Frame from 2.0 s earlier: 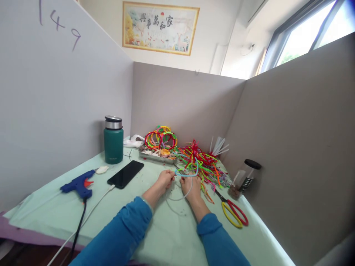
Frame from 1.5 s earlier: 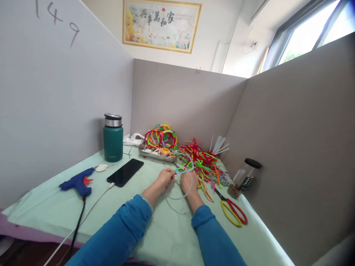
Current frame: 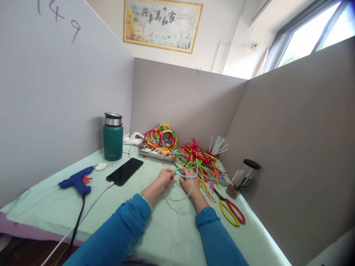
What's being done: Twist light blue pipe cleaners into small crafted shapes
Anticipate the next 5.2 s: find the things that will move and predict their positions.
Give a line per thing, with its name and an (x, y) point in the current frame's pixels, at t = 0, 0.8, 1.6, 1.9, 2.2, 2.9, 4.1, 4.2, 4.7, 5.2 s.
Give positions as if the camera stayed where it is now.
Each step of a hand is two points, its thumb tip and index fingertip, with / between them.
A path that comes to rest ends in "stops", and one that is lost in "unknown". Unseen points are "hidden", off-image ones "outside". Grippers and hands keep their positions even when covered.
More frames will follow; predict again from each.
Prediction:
light blue pipe cleaner: (191, 177) (193, 178) (192, 177) (195, 176) (194, 173) (190, 175) (191, 183) (191, 182) (190, 165) (194, 163)
thin white headband: (185, 197) (186, 198) (185, 198) (185, 195) (184, 195) (181, 194) (182, 205) (181, 204) (181, 215) (185, 216)
left hand: (177, 171)/(174, 175) (176, 172)/(174, 175) (176, 172)/(174, 175) (177, 171)/(174, 175) (177, 172)/(174, 175) (181, 174)/(177, 178) (186, 177)/(179, 184) (186, 177)/(179, 184) (181, 181)/(179, 187) (181, 175)/(178, 177)
right hand: (183, 177)/(183, 176) (182, 178)/(182, 176) (182, 177)/(182, 176) (180, 176)/(180, 176) (178, 174)/(177, 175) (178, 174)/(178, 175) (180, 171)/(181, 175) (180, 171)/(181, 175) (180, 171)/(182, 175) (184, 169)/(185, 174)

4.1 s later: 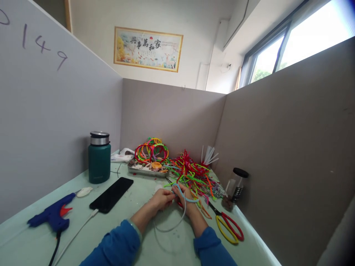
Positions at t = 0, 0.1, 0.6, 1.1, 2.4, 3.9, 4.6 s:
light blue pipe cleaner: (185, 198) (185, 197) (183, 178) (186, 176) (179, 178) stops
thin white headband: (177, 225) (176, 225) (177, 239) (180, 239) (179, 221) stops
left hand: (179, 192)/(172, 201) (179, 193)/(172, 201) (174, 197)/(172, 205) (173, 191)/(171, 193) (171, 183)/(166, 190) (175, 188)/(170, 194) (173, 184)/(168, 191)

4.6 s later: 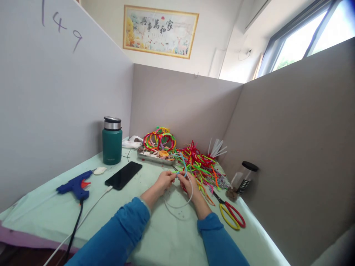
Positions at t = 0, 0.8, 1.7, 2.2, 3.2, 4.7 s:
light blue pipe cleaner: (185, 166) (184, 166) (186, 169) (188, 171) (183, 165) (178, 162)
thin white headband: (184, 205) (185, 204) (182, 197) (182, 200) (183, 204) (176, 198)

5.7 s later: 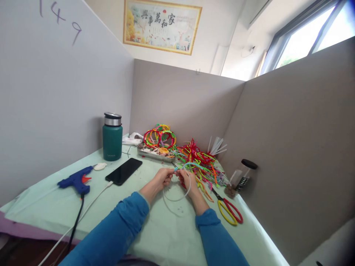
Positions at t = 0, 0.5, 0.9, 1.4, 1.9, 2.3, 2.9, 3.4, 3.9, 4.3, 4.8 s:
light blue pipe cleaner: (189, 164) (190, 163) (187, 162) (185, 159) (183, 161) (180, 161) (179, 162) (180, 162) (181, 166) (179, 170) (180, 166)
thin white headband: (181, 198) (184, 198) (184, 200) (184, 199) (181, 191) (181, 191) (182, 192) (183, 198) (181, 198) (180, 193) (175, 188)

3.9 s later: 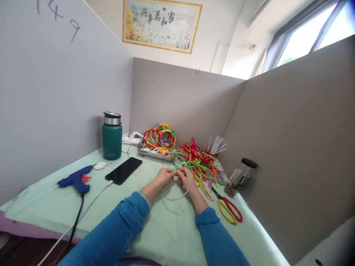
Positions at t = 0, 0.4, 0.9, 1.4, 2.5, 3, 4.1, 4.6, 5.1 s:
light blue pipe cleaner: (181, 166) (179, 169) (180, 166) (189, 169) (186, 167) (186, 159) (180, 160) (177, 167) (178, 171)
thin white headband: (181, 197) (180, 192) (175, 187) (173, 194) (181, 196) (179, 191) (180, 203) (178, 199) (177, 201)

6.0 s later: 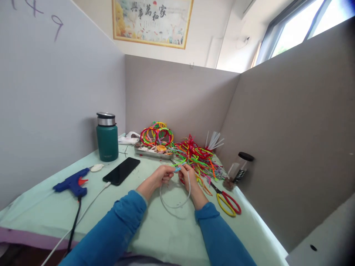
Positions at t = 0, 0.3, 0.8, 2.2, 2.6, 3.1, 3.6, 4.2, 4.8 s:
light blue pipe cleaner: (178, 169) (180, 165) (178, 164) (184, 169) (174, 161) (167, 157) (165, 159) (167, 157) (167, 157)
thin white headband: (180, 206) (181, 206) (182, 197) (179, 190) (180, 197) (179, 193) (179, 190) (179, 198) (178, 198)

